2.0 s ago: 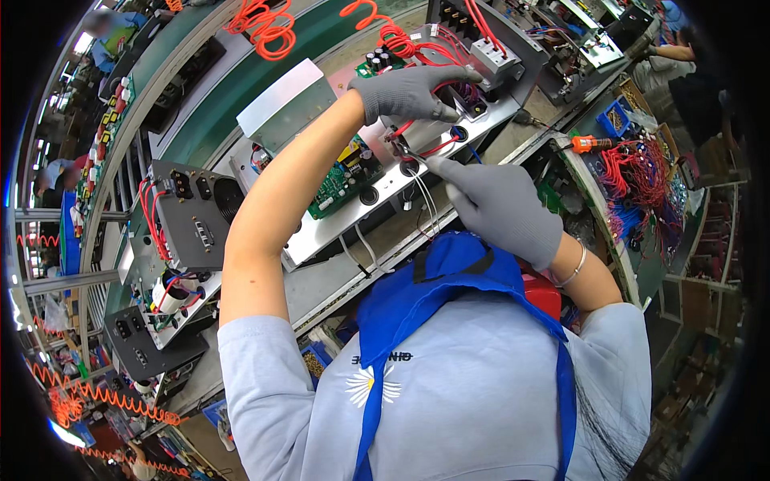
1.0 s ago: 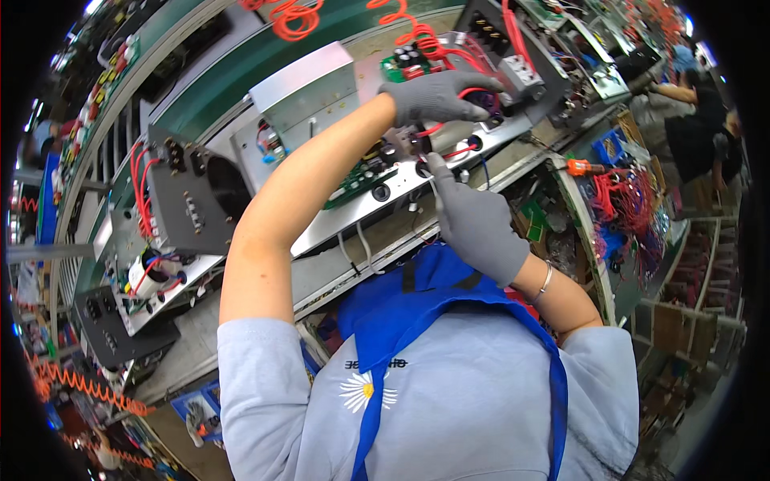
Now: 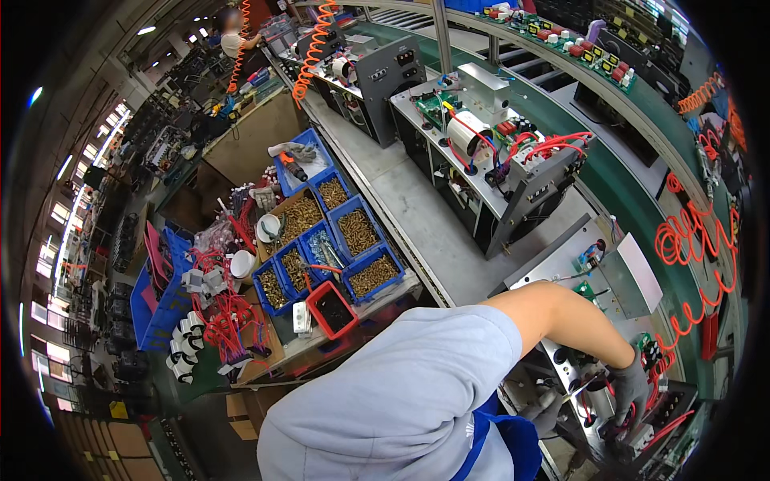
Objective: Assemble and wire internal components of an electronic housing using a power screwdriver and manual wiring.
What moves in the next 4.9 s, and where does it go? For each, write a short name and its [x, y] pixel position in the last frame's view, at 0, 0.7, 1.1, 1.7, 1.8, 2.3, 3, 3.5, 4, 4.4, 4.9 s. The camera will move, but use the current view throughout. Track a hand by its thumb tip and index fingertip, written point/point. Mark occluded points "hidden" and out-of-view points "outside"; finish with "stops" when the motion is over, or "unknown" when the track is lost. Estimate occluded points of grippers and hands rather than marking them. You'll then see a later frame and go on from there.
socket wrench with yellowish grip: [576, 391] [560, 368] [553, 374] [570, 430] [573, 440] [572, 440] [547, 418] [385, 263] [339, 233] [347, 223] hidden
left hand: [614, 429]/[631, 432] [625, 420]/[635, 422] [627, 413]/[636, 409] [628, 392]/[642, 387] [577, 426]/[590, 428] [571, 414]/[562, 418] [543, 437]/[543, 439] [376, 259]/[387, 263] [325, 219]/[329, 226] [327, 197]/[324, 190] [541, 93]/[536, 51]
right hand: [553, 390]/[541, 392] [544, 378]/[538, 382] [538, 412]/[519, 410] [559, 457]/[539, 454] [558, 464]/[542, 458] [549, 474]/[541, 468] [518, 458]/[510, 457] [480, 415]/[484, 397] [428, 399]/[432, 390] [484, 392]/[490, 378] [644, 388]/[670, 378]

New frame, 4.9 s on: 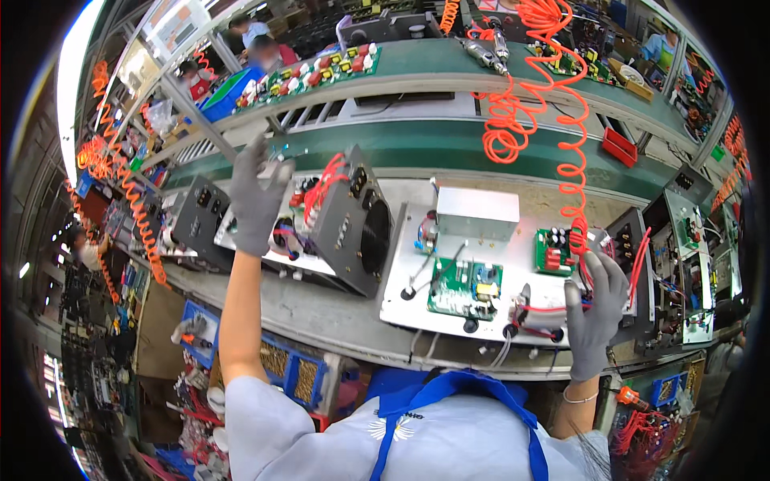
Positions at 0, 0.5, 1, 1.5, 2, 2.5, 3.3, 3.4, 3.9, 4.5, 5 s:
green circuit board with red capacitors: hidden [344, 66] [364, 65] [370, 67] [400, 371] [369, 407] [310, 375] [301, 375] [287, 372] stops
green circuit board with red capacitors: hidden [364, 61] [385, 65] [433, 73] [463, 378] [425, 413] [405, 389] [398, 391] [378, 379] [422, 327] [550, 357]
red plastic stool: hidden hidden hidden hidden hidden hidden hidden hidden outside [472, 468] [470, 459]
left hand: [287, 164]/[262, 135] [364, 100]/[363, 53] [378, 82]/[389, 62] [344, 50]/[340, 33] [396, 395]/[390, 363] [335, 422]/[352, 393] [303, 400]/[301, 377] [316, 395]/[301, 370] [371, 361]/[400, 347] [439, 305]/[477, 263] [565, 324]/[599, 298]
right hand: [574, 287]/[592, 257] [586, 286]/[580, 280] [589, 276]/[579, 275] [581, 276]/[597, 252] [469, 391]/[472, 359] [423, 429]/[411, 397] [411, 405]/[408, 372] [397, 405]/[401, 375] [470, 423]/[495, 403] [505, 473]/[510, 479] [479, 474]/outside

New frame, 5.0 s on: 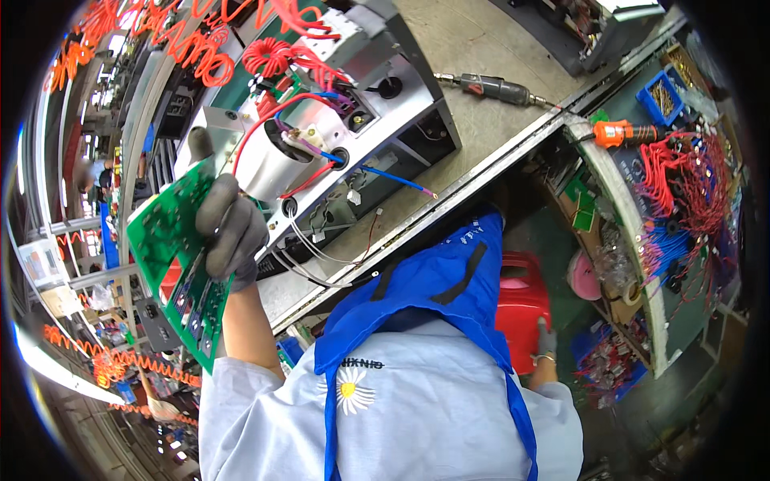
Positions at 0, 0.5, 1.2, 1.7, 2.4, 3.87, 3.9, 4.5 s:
green circuit board with red capacitors: [183, 259] [261, 227] [371, 328] [373, 375] [336, 240] [352, 228] [352, 226] [348, 217]
left hand: [185, 204]/[207, 123] [250, 242]/[219, 168] [398, 296]/[374, 258] [394, 313]/[418, 258] [364, 221]/[324, 200] [335, 200]/[349, 188] [335, 196]/[350, 179] [329, 202]/[340, 191]
right hand: [541, 320]/[551, 328] [547, 221]/[539, 236] [421, 267]/[413, 264] [373, 193]/[374, 166] [384, 190]/[372, 181] [390, 173]/[374, 148] [390, 173]/[375, 148] [385, 166]/[377, 146]

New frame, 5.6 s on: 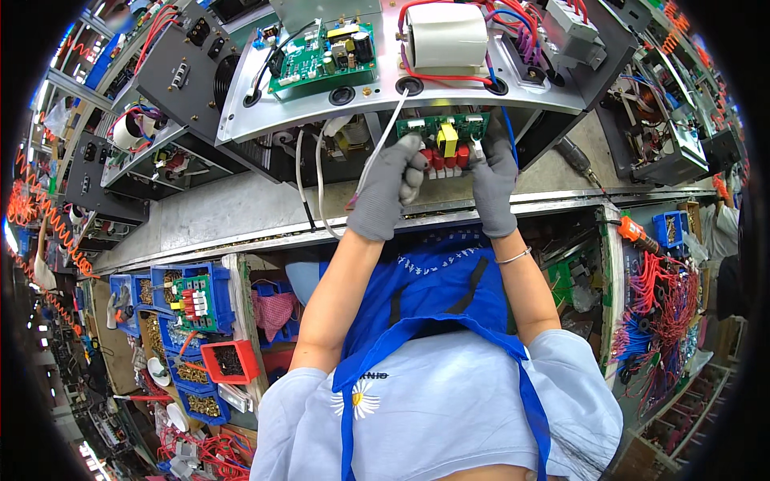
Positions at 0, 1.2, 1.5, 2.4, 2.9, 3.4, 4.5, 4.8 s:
green circuit board with red capacitors: [443, 142] [434, 127] stops
long white sleeved cable: [320, 183] [320, 183] [320, 183] [320, 183] [320, 183] [359, 163] [379, 144] [357, 141]
thin white wires with connector: [381, 142] [355, 139] [404, 148] [368, 40] [369, 46] stops
left hand: [412, 139]/[418, 166] [359, 144]/[374, 140] [328, 35]/[343, 29] outside [318, 151]/[322, 131] [391, 194]/[385, 190] [360, 122]/[334, 102] [357, 118]/[331, 102]
right hand: [472, 147]/[477, 125] [461, 134]/[469, 125] [456, 126]/[467, 123] [478, 234]/[474, 227] [436, 237]/[431, 231] [369, 240]/[369, 219] [389, 155]/[378, 180] [355, 149]/[347, 173]

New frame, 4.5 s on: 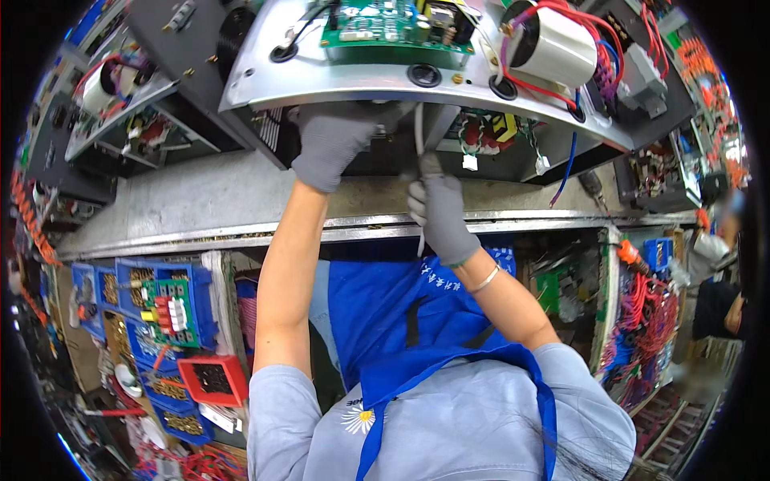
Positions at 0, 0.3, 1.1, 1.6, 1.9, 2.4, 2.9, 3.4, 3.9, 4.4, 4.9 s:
long white sleeved cable: [420, 138] [392, 131] [425, 188] [429, 191] [433, 172] [341, 146] [345, 133] [355, 126] [344, 128] [356, 129] [371, 117]
left hand: [407, 109]/[375, 79] [409, 105]/[371, 79] [445, 194]/[439, 212] [452, 214]/[453, 233] [460, 220]/[458, 231] [333, 171]/[342, 164] [339, 152]/[351, 151] [371, 145]/[375, 151] [358, 144]/[359, 147] [377, 145]/[379, 154] [395, 133]/[382, 125]
right hand: [428, 153]/[410, 179] [383, 139]/[369, 165] [492, 265]/[456, 269] [485, 284]/[471, 291] [490, 262]/[482, 275] [466, 201]/[454, 199] [449, 157]/[440, 151] [424, 151]/[421, 146] [425, 141]/[420, 147] [453, 143]/[447, 149] [487, 163]/[482, 161]

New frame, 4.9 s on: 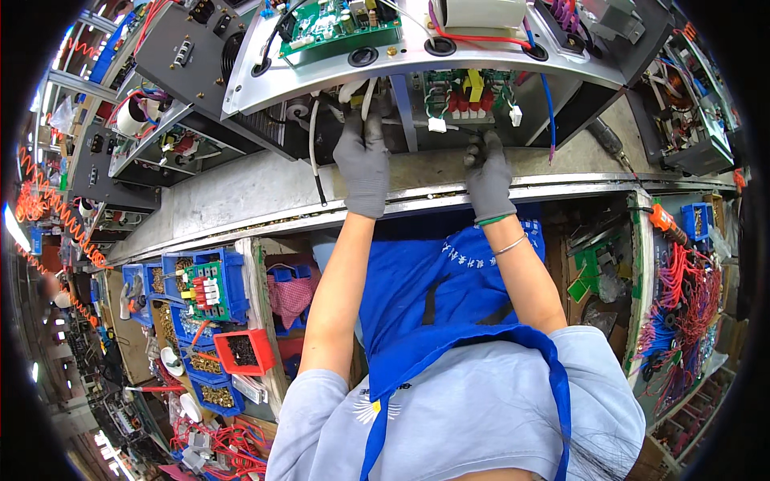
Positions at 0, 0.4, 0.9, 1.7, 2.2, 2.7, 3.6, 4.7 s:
long white sleeved cable: [367, 106] [449, 127] [447, 137] stops
white sleeved cable with black end: [313, 147] [313, 147] [313, 147] [333, 157] [404, 83] [411, 86] [419, 90] hidden
left hand: [379, 115]/[372, 111] [383, 120]/[379, 101] [387, 118]/[382, 101] [302, 106]/[315, 102] [433, 122]/[425, 125] [386, 77]/[354, 66] [394, 91]/[375, 79] [388, 139]/[385, 141]
right hand: [490, 132]/[485, 132] [523, 141]/[515, 137] [478, 146]/[485, 149] [512, 171]/[516, 149] [446, 149]/[438, 128] [437, 96]/[411, 120] [408, 131]/[407, 118] [456, 142]/[441, 133]

